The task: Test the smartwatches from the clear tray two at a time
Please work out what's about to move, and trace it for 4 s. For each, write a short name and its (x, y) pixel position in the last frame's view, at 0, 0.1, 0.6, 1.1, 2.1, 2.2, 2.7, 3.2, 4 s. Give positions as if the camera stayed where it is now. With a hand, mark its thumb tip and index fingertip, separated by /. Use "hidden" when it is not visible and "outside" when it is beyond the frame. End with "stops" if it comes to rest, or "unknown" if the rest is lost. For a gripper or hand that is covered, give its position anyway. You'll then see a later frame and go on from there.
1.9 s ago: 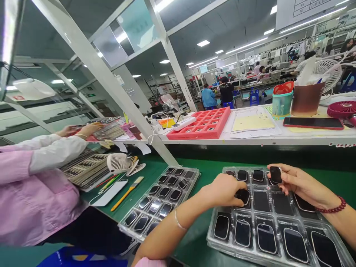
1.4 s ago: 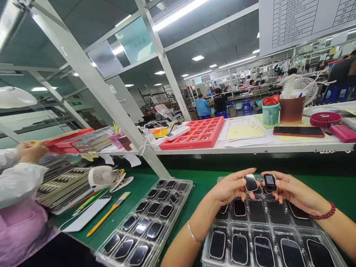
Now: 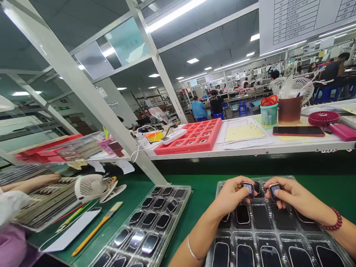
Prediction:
left hand: (255, 189)/(256, 186) (255, 190)/(257, 186) (254, 190)/(256, 186) (254, 188)/(255, 187) (251, 183)/(255, 186) (253, 187)/(255, 181) (255, 197)/(256, 182) stops

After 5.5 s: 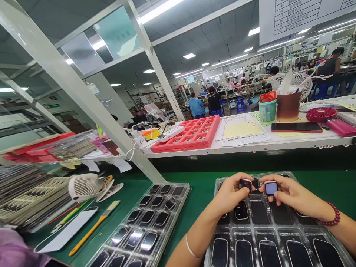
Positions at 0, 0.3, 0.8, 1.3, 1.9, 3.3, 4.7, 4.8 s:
left hand: (251, 192)/(254, 181) (249, 193)/(253, 177) (253, 192)/(253, 178) (254, 191)/(252, 178) (250, 179)/(253, 183) (253, 185)/(252, 185) (251, 186)/(253, 179) (251, 190)/(252, 176)
right hand: (272, 195)/(259, 182) (274, 198)/(258, 182) (270, 192)/(259, 184) (270, 194)/(259, 185) (271, 186)/(265, 189) (271, 191)/(265, 190) (272, 195)/(262, 179) (272, 194)/(261, 180)

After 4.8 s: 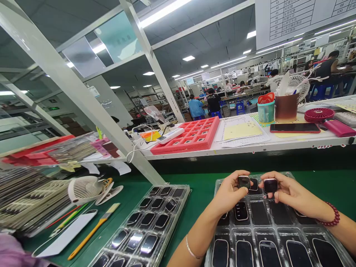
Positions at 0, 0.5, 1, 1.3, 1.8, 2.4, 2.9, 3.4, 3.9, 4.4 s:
square smartwatch with black screen: (244, 182) (244, 183) (229, 166) (245, 180) (247, 183) stops
square smartwatch with black screen: (270, 185) (268, 183) (282, 165) (271, 178) (274, 183) (275, 184) (274, 186) (272, 186) (274, 188) (275, 188)
left hand: (250, 190)/(251, 176) (250, 194)/(250, 175) (225, 163)/(239, 165) (251, 192)/(249, 171) (251, 190)/(252, 176) (251, 194)/(255, 180) (252, 196)/(255, 180) stops
right hand: (271, 194)/(260, 181) (270, 193)/(260, 171) (286, 161)/(269, 168) (272, 185)/(264, 170) (269, 190)/(263, 179) (270, 189)/(266, 182) (270, 192)/(264, 185) (271, 193)/(263, 185) (270, 188)/(262, 184) (272, 195)/(266, 188)

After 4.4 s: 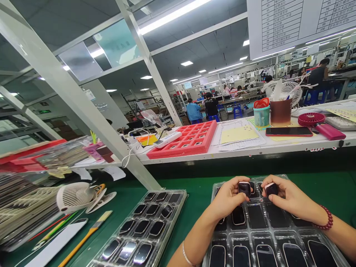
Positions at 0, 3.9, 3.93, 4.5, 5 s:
square smartwatch with black screen: (244, 189) (245, 193) (246, 193) (245, 196) (243, 198)
square smartwatch with black screen: (271, 191) (293, 234) (285, 220) (272, 198) (276, 196)
left hand: (248, 200)/(250, 181) (252, 201)/(249, 186) (253, 202)/(249, 186) (253, 202)/(252, 191) unknown
right hand: (269, 198)/(262, 191) (293, 214)/(267, 202) (293, 214)/(267, 202) (268, 198)/(259, 192) unknown

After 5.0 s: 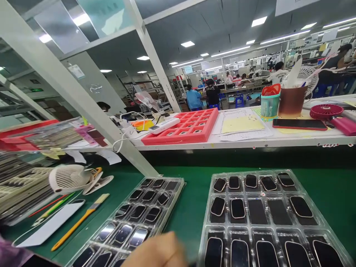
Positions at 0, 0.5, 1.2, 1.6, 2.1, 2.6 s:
square smartwatch with black screen: (247, 195) (246, 198) (245, 190) (250, 186) (254, 197) (255, 198)
square smartwatch with black screen: (285, 195) (290, 194) (275, 195) (272, 185) (273, 199) (272, 201)

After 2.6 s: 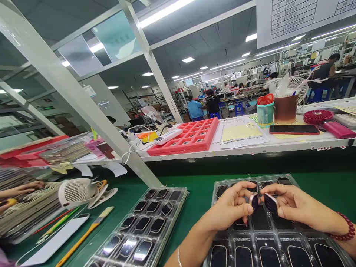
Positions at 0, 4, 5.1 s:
square smartwatch with black screen: (254, 202) (258, 211) (258, 211)
square smartwatch with black screen: (271, 204) (279, 212) (279, 212)
square smartwatch with black screen: (219, 257) (221, 264) (249, 193)
square smartwatch with black screen: hidden (305, 218) (271, 188)
left hand: (257, 210)/(255, 188) outside/(224, 254) (248, 192)/(252, 183)
right hand: (275, 212)/(261, 194) (304, 212)/(306, 217) (275, 192)/(261, 180)

